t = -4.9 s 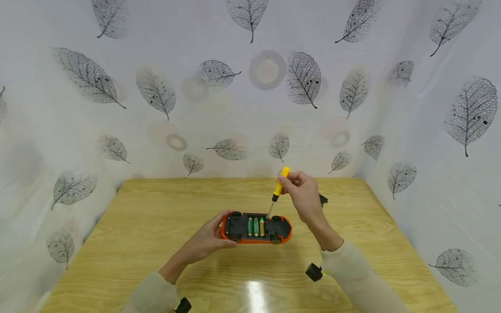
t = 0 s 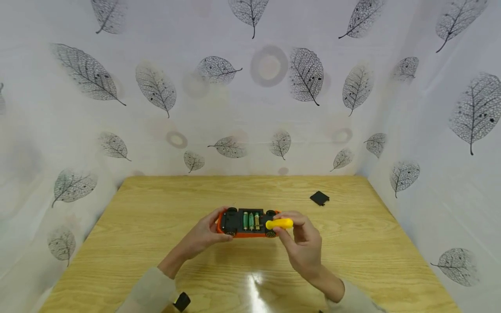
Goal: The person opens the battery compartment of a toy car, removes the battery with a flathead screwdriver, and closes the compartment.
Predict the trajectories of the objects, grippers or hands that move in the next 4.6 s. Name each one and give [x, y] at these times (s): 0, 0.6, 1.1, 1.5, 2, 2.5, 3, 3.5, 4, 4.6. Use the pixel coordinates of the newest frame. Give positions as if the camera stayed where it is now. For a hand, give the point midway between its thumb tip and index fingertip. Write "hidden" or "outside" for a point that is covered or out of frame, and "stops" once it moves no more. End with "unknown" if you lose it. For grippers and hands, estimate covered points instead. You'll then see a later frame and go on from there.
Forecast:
yellow-handled screwdriver: [277, 223] [277, 203] [274, 203] [270, 198] [267, 191] [267, 191] [272, 187] [290, 182] [302, 186] [312, 192]
right hand: [277, 226] [279, 201] [275, 202] [271, 194] [266, 184] [266, 182] [273, 177] [292, 170] [305, 175] [315, 181]

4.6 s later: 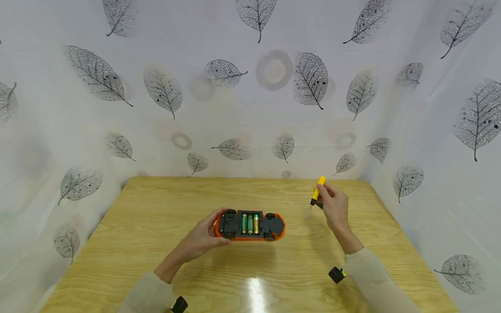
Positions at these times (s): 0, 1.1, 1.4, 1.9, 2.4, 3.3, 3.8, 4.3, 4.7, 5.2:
yellow-handled screwdriver: [315, 195] [307, 207] [306, 210] stops
right hand: [318, 184] [308, 197] [307, 199] [304, 202] [302, 203] [301, 208] [301, 206] [302, 193] [286, 196] [264, 207]

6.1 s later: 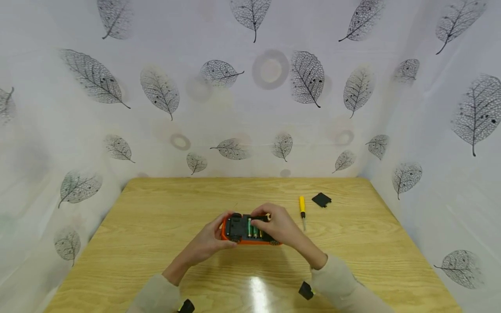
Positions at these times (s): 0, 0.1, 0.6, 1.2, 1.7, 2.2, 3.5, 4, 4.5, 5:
green AA battery: [249, 227] [249, 227] [249, 227] [250, 224] [251, 223] [255, 216] [316, 212] [318, 223] [315, 232] [316, 235]
green AA battery: [255, 231] [255, 231] [256, 232] [257, 229] [257, 230] [254, 228] [248, 222] stops
right hand: [250, 220] [250, 221] [249, 223] [250, 218] [249, 220] [255, 212] [315, 206] [318, 218] [314, 227] [314, 230]

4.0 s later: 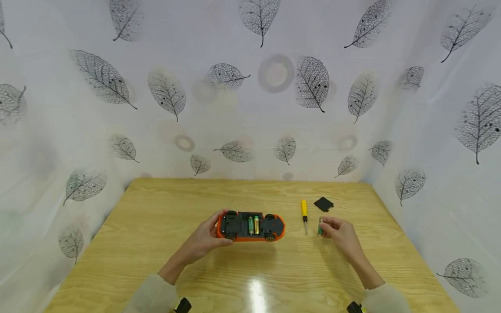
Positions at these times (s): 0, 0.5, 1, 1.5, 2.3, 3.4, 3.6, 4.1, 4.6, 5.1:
green AA battery: [320, 227] [318, 236] stops
right hand: [321, 222] [317, 231] [316, 233] [315, 235] [315, 234] [318, 228] [316, 225] [302, 219] [278, 223] [261, 227]

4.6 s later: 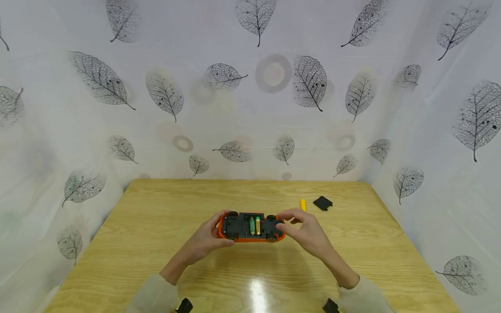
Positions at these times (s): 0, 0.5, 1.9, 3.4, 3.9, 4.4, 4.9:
green AA battery: [252, 225] [253, 226] [256, 228] [262, 217] [287, 205] [314, 202] [328, 208]
right hand: [277, 222] [259, 227] [254, 229] [261, 217] [289, 200] [316, 198] [330, 203]

